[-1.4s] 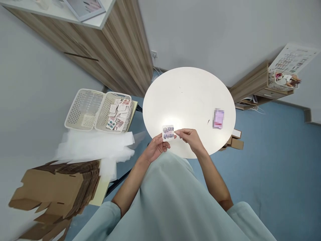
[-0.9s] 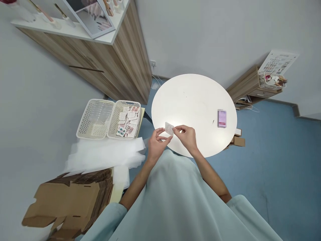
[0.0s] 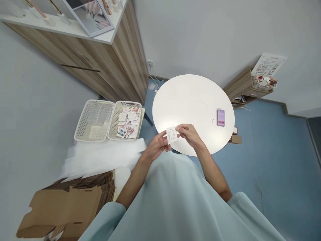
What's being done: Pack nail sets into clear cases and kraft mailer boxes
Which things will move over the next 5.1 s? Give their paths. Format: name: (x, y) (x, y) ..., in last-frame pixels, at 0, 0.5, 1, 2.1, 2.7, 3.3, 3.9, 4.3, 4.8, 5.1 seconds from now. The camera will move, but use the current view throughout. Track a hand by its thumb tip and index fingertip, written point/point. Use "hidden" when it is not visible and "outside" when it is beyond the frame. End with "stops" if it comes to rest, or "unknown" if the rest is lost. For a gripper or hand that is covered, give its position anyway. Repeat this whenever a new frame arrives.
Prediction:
white card of purple press-on nails: (172, 135) (170, 128) (177, 130) (179, 129) (179, 128) (183, 128) (180, 129) (181, 133) (170, 136) (169, 134)
left hand: (170, 140)/(174, 132) (173, 134)/(163, 124) (174, 131)/(169, 128) (174, 128)/(174, 133) (175, 125)/(175, 123) (179, 131)/(178, 129) (177, 123)/(176, 128) (179, 134)/(174, 133) (167, 137)/(166, 135) (164, 139)/(163, 135)
right hand: (175, 127)/(174, 131) (173, 129)/(173, 130) (182, 126)/(182, 129) (186, 127)/(183, 129) (187, 131)/(185, 129) (189, 122)/(187, 124) (183, 127)/(184, 137) (184, 129)/(182, 129) (173, 132)/(173, 132) (173, 132)/(173, 131)

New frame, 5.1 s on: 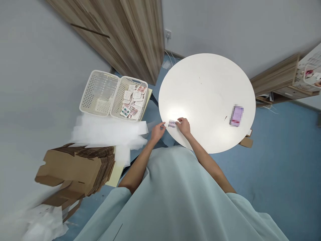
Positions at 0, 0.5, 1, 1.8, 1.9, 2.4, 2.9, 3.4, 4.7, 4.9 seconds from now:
white card of purple press-on nails: (172, 124) (161, 123) hidden hidden hidden hidden hidden hidden hidden hidden
clear hinged plastic case: hidden hidden hidden hidden (82, 98) (133, 110) (173, 119) (179, 125) stops
left hand: (166, 127)/(166, 123) (137, 120)/(140, 115) (98, 99)/(87, 92) (94, 98)/(75, 90) (93, 97)/(71, 87) (137, 118)/(122, 101) (176, 131)/(169, 108) (181, 131)/(176, 116) (171, 131)/(174, 120) (169, 133)/(173, 120)
right hand: (177, 122)/(177, 121) (159, 119)/(161, 118) (137, 117)/(143, 116) (134, 115)/(140, 114) (131, 114)/(138, 112) (136, 117)/(144, 111) (173, 127)/(177, 120) (180, 134)/(181, 123) (182, 129)/(181, 128) (183, 123)/(183, 125)

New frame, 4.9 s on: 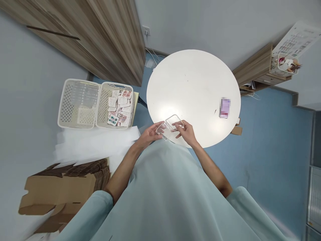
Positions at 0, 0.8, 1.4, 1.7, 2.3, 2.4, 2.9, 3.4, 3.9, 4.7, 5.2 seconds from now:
white card of purple press-on nails: hidden (164, 126) (166, 125) (168, 125) (163, 125) (163, 127) (164, 133) (162, 135) (163, 140) (163, 129) (166, 128)
clear hinged plastic case: (170, 127) (147, 132) (141, 132) (147, 130) (159, 123) (160, 125) (162, 126) (162, 128) (164, 132) (163, 129) (166, 127)
left hand: (163, 136)/(165, 122) (143, 135)/(143, 125) (137, 138)/(135, 127) (143, 136)/(141, 124) (154, 131)/(153, 117) (155, 131)/(154, 117) (158, 133)/(157, 118) (157, 135)/(156, 120) (158, 139)/(159, 124) (156, 129)/(157, 117) (158, 126)/(158, 115)
right hand: (175, 124)/(175, 126) (164, 124)/(166, 120) (168, 128)/(169, 122) (171, 124)/(171, 122) (168, 126)/(170, 122) (167, 128)/(169, 123) (169, 132)/(168, 128) (169, 126)/(170, 123) (171, 116)/(171, 120) (171, 135)/(172, 131) (172, 132)/(173, 135)

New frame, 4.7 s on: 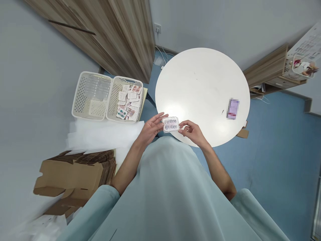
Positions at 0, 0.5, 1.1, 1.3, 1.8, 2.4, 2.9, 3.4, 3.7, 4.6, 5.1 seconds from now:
white card of purple press-on nails: (171, 125) (174, 123) (175, 119) (174, 119) (168, 116) stops
clear hinged plastic case: (171, 125) (174, 122) (175, 119) (174, 119) (168, 116) stops
white foam wrapping sheet: hidden hidden hidden hidden hidden hidden hidden (111, 134) (111, 136) (98, 117) (160, 113)
left hand: (165, 123)/(166, 112) (167, 120)/(167, 110) (171, 123)/(168, 118) (169, 122)/(167, 118) (164, 118)/(162, 117) (163, 123)/(162, 120) (136, 131)/(135, 128) (115, 135)/(107, 133) (112, 137)/(112, 134) (99, 134)/(95, 131) (156, 117)/(153, 112)
right hand: (179, 130)/(180, 126) (180, 127)/(181, 131) (180, 125)/(181, 129) (179, 124)/(179, 128) (171, 121)/(171, 125) (171, 123)/(171, 128) (152, 126)/(153, 128) (128, 137)/(130, 136) (124, 138)/(126, 137) (109, 124)/(117, 124) (166, 115)/(171, 118)

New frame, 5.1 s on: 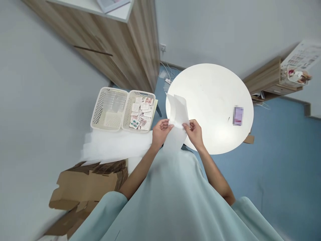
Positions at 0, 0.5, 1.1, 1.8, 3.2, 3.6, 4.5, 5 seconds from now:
white card of purple press-on nails: (178, 126) (178, 126) (179, 125) (181, 124) (193, 130) (193, 130) hidden hidden
clear hinged plastic case: (178, 126) (178, 126) (179, 125) (181, 124) (194, 130) stops
white foam wrapping sheet: (177, 122) (206, 120) (207, 117) (200, 121) (199, 122) (200, 122) (195, 120) (195, 121)
left hand: (173, 125)/(169, 121) (210, 125)/(206, 121) (196, 115)/(192, 111) (185, 118)/(185, 115) (193, 135)/(196, 126) (191, 134)/(196, 126) (192, 129)/(190, 132) (188, 130)/(188, 131)
right hand: (184, 123)/(186, 126) (218, 123)/(206, 128) (219, 121)/(218, 121) (211, 119)/(213, 121) (208, 136)/(210, 136) (209, 136)/(209, 137) (191, 132)/(190, 134) (198, 132)/(199, 132)

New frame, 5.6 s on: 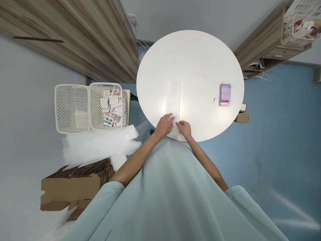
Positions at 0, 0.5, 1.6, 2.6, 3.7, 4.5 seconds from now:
left hand: (172, 123)/(174, 118) (170, 131)/(177, 123) (169, 118)/(167, 111) (173, 117)/(176, 109) (169, 114)/(167, 117) (171, 115)/(174, 108)
right hand: (177, 122)/(177, 123) (177, 124)/(179, 125) (179, 116)/(178, 115) (176, 118)/(174, 110) (178, 114)/(177, 114) (177, 118)/(174, 110)

